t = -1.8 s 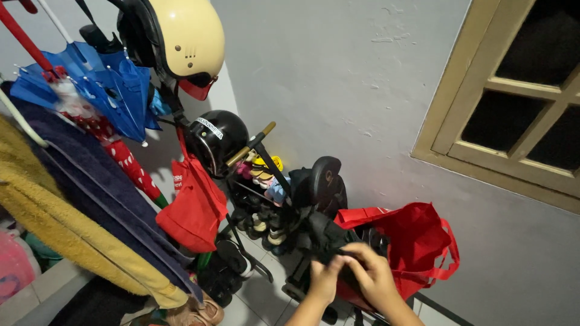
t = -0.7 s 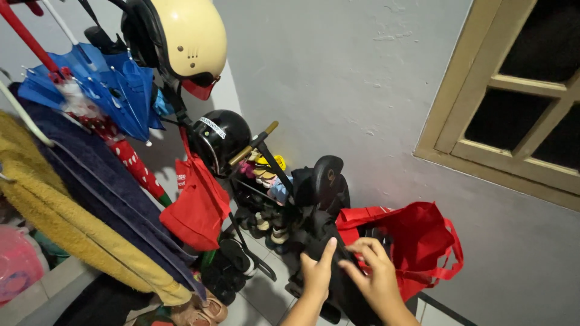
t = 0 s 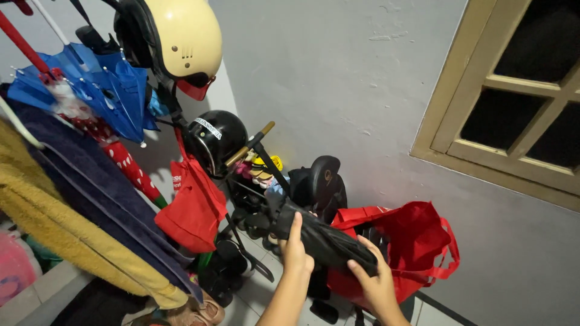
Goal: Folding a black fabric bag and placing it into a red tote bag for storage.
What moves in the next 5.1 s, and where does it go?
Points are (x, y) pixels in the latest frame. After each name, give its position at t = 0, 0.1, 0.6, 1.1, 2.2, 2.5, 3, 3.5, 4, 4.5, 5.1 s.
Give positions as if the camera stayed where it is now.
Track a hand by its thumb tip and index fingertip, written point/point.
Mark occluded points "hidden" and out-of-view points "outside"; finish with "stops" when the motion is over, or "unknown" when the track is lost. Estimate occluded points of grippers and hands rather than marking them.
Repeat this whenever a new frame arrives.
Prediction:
black fabric bag with straps: (324, 243) (326, 243) (312, 248) (337, 269) (322, 238) (313, 239) (310, 234) (319, 234) (329, 243) (331, 235) (336, 236)
left hand: (297, 216)/(297, 210) (298, 219)/(301, 213) (289, 215)/(289, 213) (351, 270)/(347, 243) (327, 257)/(322, 210) (323, 223)/(304, 222) (309, 205)/(301, 195) (330, 224)/(308, 190) (295, 209)/(312, 203) (326, 219)/(319, 204) (319, 223)/(305, 204)
right hand: (350, 263)/(356, 241) (357, 259)/(358, 240) (344, 260)/(341, 250) (363, 253)/(369, 215) (430, 209)/(429, 191) (429, 203)/(436, 195) (374, 299)/(370, 292) (442, 286)/(431, 216) (389, 246)/(381, 232) (362, 251)/(362, 244) (364, 263)/(371, 241)

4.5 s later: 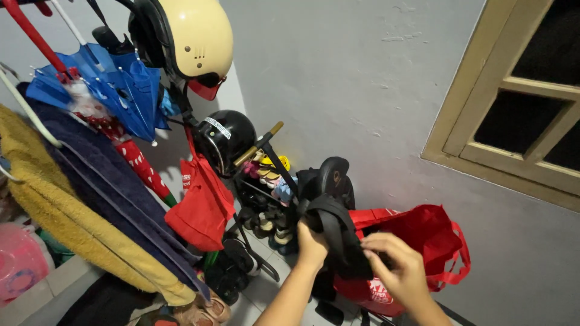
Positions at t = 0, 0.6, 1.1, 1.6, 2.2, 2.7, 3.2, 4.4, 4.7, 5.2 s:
black fabric bag with straps: (337, 237) (342, 238) (344, 240) (350, 251) (345, 249) (362, 243) (385, 282) (379, 271) (371, 271) (368, 272)
left hand: (332, 221)/(325, 206) (325, 225)/(311, 206) (318, 223)/(316, 213) (318, 222)/(318, 213) (309, 222)/(312, 217) (335, 237)/(329, 226) (334, 275)/(339, 266) (355, 275)/(355, 265) (351, 256)/(355, 242) (363, 260)/(351, 249)
right hand: (369, 254)/(368, 247) (370, 266)/(377, 244) (363, 271)/(379, 223) (387, 279)/(388, 260) (377, 283)/(382, 252) (402, 252)/(393, 244) (438, 262)/(416, 255) (394, 271)/(390, 271) (388, 279)/(384, 276) (378, 283)/(371, 276)

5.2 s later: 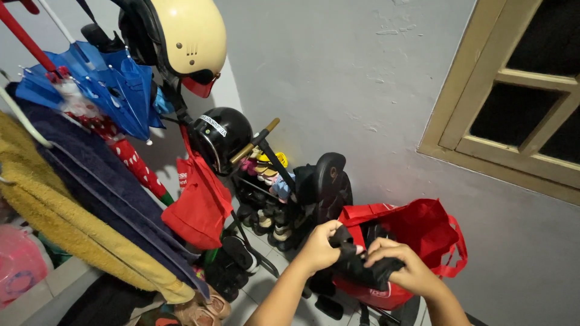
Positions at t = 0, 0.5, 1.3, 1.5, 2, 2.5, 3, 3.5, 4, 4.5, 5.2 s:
black fabric bag with straps: (364, 263) (364, 245) (342, 247) (354, 264) (351, 265) (363, 254) (355, 256) (357, 257) (355, 249) (359, 242) (411, 253)
left hand: (359, 251)/(348, 241) (370, 254)/(351, 230) (351, 240)/(326, 218) (352, 257)/(349, 238) (349, 249)/(337, 230) (321, 221)/(338, 221) (336, 227)/(340, 215) (334, 225)/(331, 210) (342, 224)/(339, 217) (350, 207)/(347, 202) (347, 234)/(351, 216)
right hand: (375, 274)/(367, 266) (368, 254)/(381, 224) (388, 238)/(384, 237) (381, 237)/(379, 233) (379, 231)/(381, 223) (370, 254)/(372, 230) (364, 261)/(360, 239) (364, 257)/(367, 231) (357, 279)/(366, 231) (364, 270)/(371, 227) (413, 250)/(419, 247)

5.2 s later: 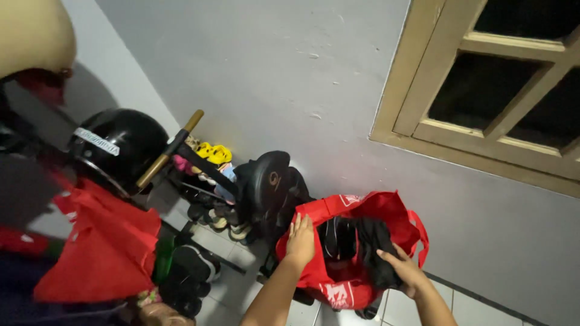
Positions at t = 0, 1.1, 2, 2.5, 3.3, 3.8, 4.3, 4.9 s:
black fabric bag with straps: (377, 254) (367, 248) stops
black cloth bag: (246, 181) (246, 181) (246, 181) (270, 190) (279, 186) (237, 185) (282, 224) (323, 250)
left hand: (307, 238)/(310, 216) (300, 247)/(292, 232) (262, 250)/(249, 231) (255, 227)/(246, 210) (270, 210)/(262, 202) (242, 203)/(249, 203) (250, 229)/(254, 216) (234, 218)/(232, 215)
right hand: (379, 251)/(385, 242) (362, 302)/(349, 298) (289, 254)/(290, 230) (271, 214)/(292, 202) (284, 195)/(304, 198) (237, 224)/(234, 212) (299, 218)/(301, 196) (353, 217)/(353, 205)

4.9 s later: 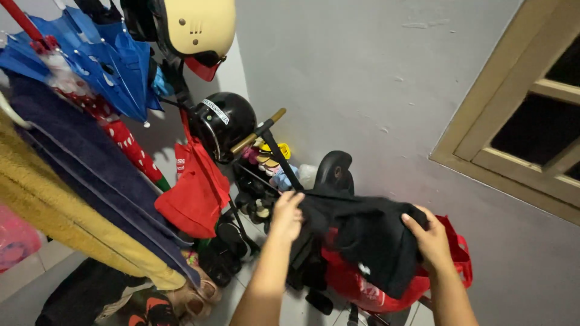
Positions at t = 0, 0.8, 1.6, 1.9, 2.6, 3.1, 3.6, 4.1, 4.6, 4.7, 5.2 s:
black cloth bag: (372, 239) (386, 239) (370, 231) (363, 228) (324, 253) (352, 263) (367, 258) (374, 272) (347, 239) (333, 238) (339, 250)
left hand: (302, 198)/(300, 195) (335, 204)/(323, 185) (270, 209)/(280, 205) (271, 205)/(278, 199) (276, 204)/(267, 192) (324, 260)/(335, 249) (331, 254)/(324, 232) (337, 262)/(328, 260) (329, 250)/(329, 241) (310, 235)/(308, 226) (323, 254)/(297, 224)
right hand: (404, 216)/(404, 208) (409, 224)/(413, 206) (464, 234)/(452, 217) (452, 228)/(451, 210) (392, 264)/(384, 253) (378, 242)/(372, 234) (400, 221)/(392, 223) (403, 231)/(396, 227) (381, 276)/(372, 269) (378, 299)/(366, 291) (349, 287)/(343, 279)

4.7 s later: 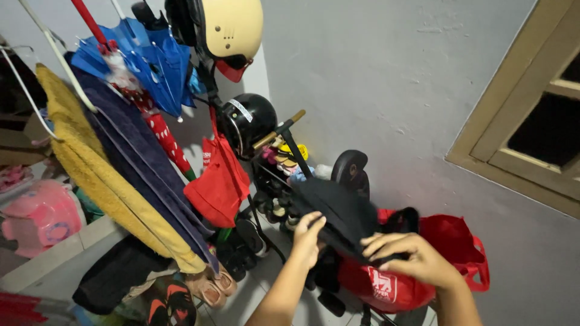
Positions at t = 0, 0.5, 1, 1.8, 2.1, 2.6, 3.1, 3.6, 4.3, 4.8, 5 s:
black cloth bag: (344, 219) (349, 229) (345, 269) (356, 239) (346, 240) (371, 266) (361, 239) (373, 209) (366, 214) (375, 217) (377, 225)
left hand: (324, 219)/(322, 212) (335, 236)/(312, 208) (358, 263)/(345, 241) (347, 224)/(339, 200) (331, 217)/(325, 176) (335, 241)/(362, 202) (306, 223)/(314, 217) (294, 182)/(297, 172) (353, 198)/(345, 178) (337, 215)/(347, 195) (354, 239)/(363, 225)
right hand: (383, 269)/(373, 262) (358, 261)/(352, 254) (350, 253)/(350, 235) (372, 230)/(389, 201) (388, 235)/(387, 218) (401, 236)/(398, 213) (418, 226)/(414, 216) (447, 206)/(449, 199) (386, 211)/(379, 194) (393, 213)/(394, 204) (396, 215)/(398, 199)

